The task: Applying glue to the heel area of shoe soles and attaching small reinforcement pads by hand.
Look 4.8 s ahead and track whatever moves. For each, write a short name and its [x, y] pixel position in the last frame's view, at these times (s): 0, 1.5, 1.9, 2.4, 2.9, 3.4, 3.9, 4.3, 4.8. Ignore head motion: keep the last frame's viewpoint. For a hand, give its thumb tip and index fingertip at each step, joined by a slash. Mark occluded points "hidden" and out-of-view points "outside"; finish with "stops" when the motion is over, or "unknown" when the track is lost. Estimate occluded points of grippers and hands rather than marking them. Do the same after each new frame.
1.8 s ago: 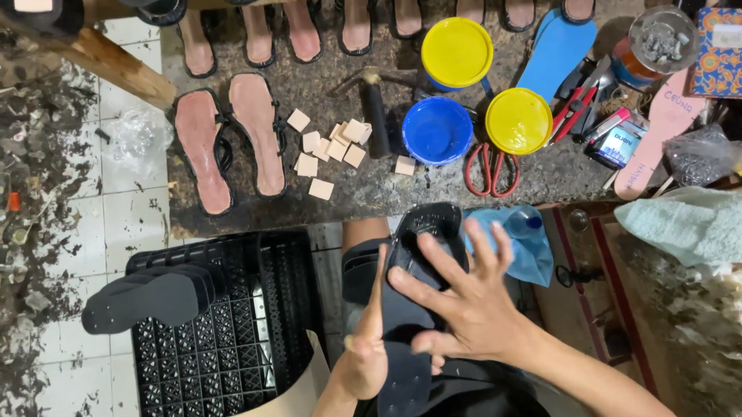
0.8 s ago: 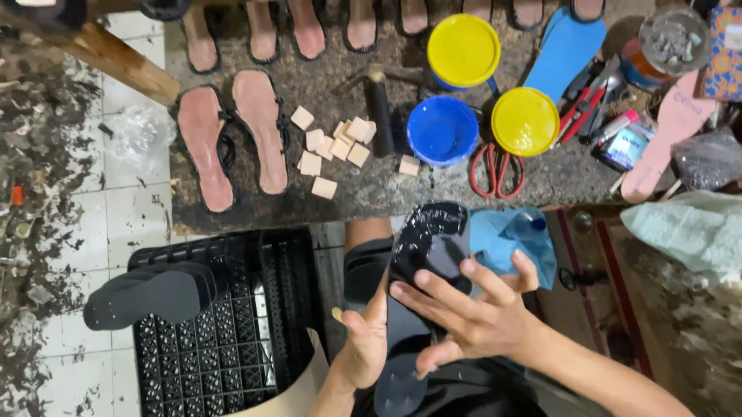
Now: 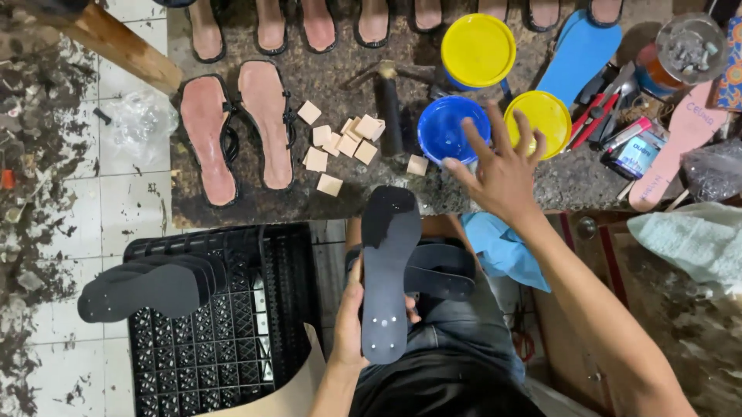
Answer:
black shoe sole: [387, 273] [442, 313] [429, 288] [416, 257] [410, 246] [425, 246] [422, 248] [418, 246] [413, 237]
left hand: [355, 280]/[371, 245] [356, 346]/[428, 285] [335, 319]/[407, 266] [321, 311]/[397, 256] [319, 293]/[392, 243] [317, 313]/[405, 247] [308, 295]/[398, 235] [304, 273]/[394, 222] [297, 271]/[393, 228]
right hand: [445, 163]/[460, 126] [466, 332]/[442, 232] [437, 369]/[417, 269] [426, 398]/[406, 293] [437, 398]/[404, 295] [448, 393]/[404, 293] outside/[403, 309] [462, 404]/[407, 321] [426, 404]/[408, 305]

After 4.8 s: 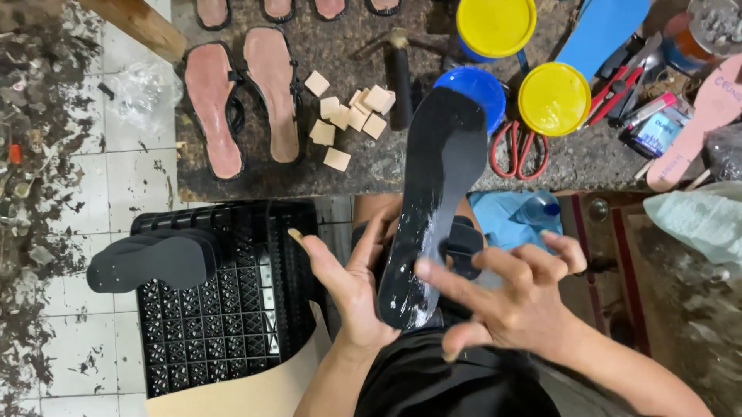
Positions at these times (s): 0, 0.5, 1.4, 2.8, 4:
black shoe sole: [429, 208] [426, 215] [372, 284] [400, 307] [387, 291]
left hand: [308, 241]/[407, 199] [318, 243]/[410, 218] [325, 224]/[359, 209] [386, 239]/[420, 221] [373, 242]/[385, 223]
right hand: [438, 376]/[422, 277] [488, 221]/[520, 154] [457, 137]/[471, 112] [432, 333]/[428, 239] [432, 310]/[418, 252]

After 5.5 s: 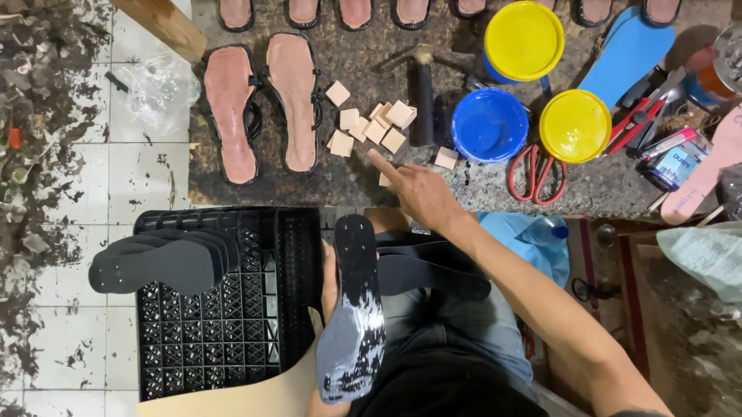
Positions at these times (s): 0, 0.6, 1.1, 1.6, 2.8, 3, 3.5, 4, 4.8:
black shoe sole: [355, 308] [375, 233] [374, 237] [405, 302] [405, 302] [403, 306] [421, 327] [421, 319] [423, 318]
small beige square pad: hidden hidden [427, 191] [432, 247] [422, 237] [421, 240] [450, 261] [445, 244] [448, 240]
left hand: [346, 263]/[327, 233] [342, 183]/[365, 179] [345, 185]/[381, 185] [400, 232]/[434, 231] [390, 243]/[435, 240] [389, 246]/[433, 245] [412, 264]/[439, 233] [403, 254]/[435, 235] [407, 251]/[432, 219]
right hand: [394, 184]/[373, 151] [403, 177]/[390, 147] [438, 203]/[452, 150] [442, 249]/[459, 199] [475, 164]/[490, 131] [490, 168]/[501, 149] [471, 320]/[457, 254] [453, 346]/[436, 283] [434, 388]/[426, 317]

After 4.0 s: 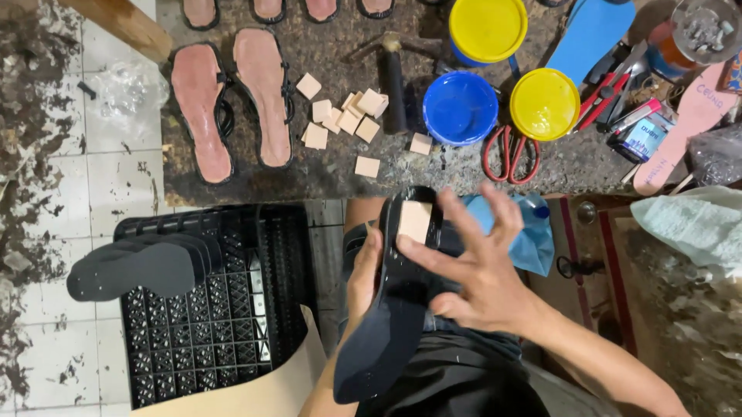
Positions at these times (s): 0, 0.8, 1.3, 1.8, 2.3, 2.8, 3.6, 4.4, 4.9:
black shoe sole: [394, 297] [394, 294] [399, 289] [404, 294] [386, 268] [394, 245] [413, 248] [410, 244] [391, 234]
small beige square pad: [414, 221] [413, 216] [416, 206] [429, 214] [381, 194] [391, 163] [412, 164] [412, 156] [380, 154]
left hand: [372, 234]/[404, 214] [372, 228]/[398, 197] [372, 227]/[386, 212] [387, 225]/[413, 210] [359, 232]/[402, 209] [371, 222]/[416, 191] [389, 239]/[420, 194] [384, 220]/[438, 200] [368, 207]/[413, 178]
right hand: [421, 318]/[401, 257] [406, 361]/[393, 290] [406, 366]/[395, 289] [421, 329]/[406, 246] [443, 136]/[459, 113] [447, 319]/[407, 253] [422, 393]/[397, 285] outside/[383, 280] outside/[376, 338]

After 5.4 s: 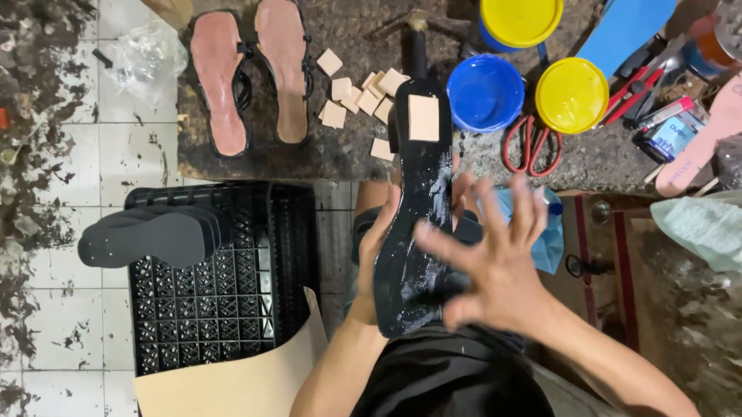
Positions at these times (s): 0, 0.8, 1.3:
black shoe sole: [417, 211] [402, 207] [409, 289]
small beige square pad: [423, 118] [402, 116] [493, 254]
left hand: [396, 183]/[458, 160] [378, 179]/[428, 155] [408, 221]/[459, 245]
right hand: [443, 337]/[419, 240] [422, 341]/[414, 255] [520, 282]/[553, 168]

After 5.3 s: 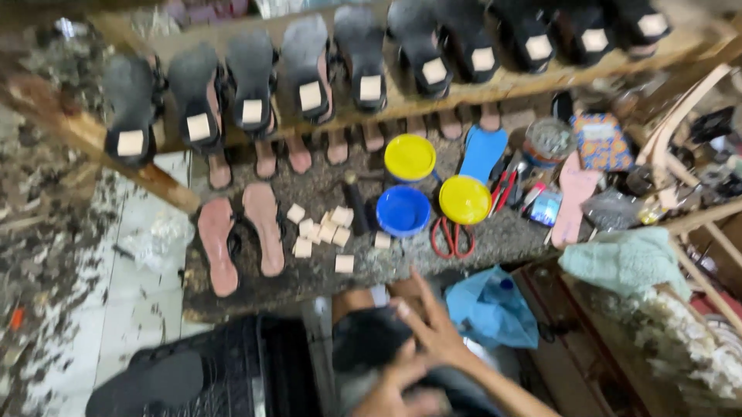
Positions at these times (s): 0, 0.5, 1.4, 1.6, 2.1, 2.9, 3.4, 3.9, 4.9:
black shoe sole: hidden [385, 339] [327, 309] [322, 313] [383, 322] [385, 321] [385, 308] [385, 297] [388, 325]
right hand: [400, 315]/[411, 269] [409, 362]/[395, 316] [385, 236]/[392, 202] [385, 229]/[391, 199] [415, 263]/[390, 253] [380, 331]/[374, 272] [373, 343]/[357, 293] [399, 284]/[411, 230] [411, 294]/[387, 237]

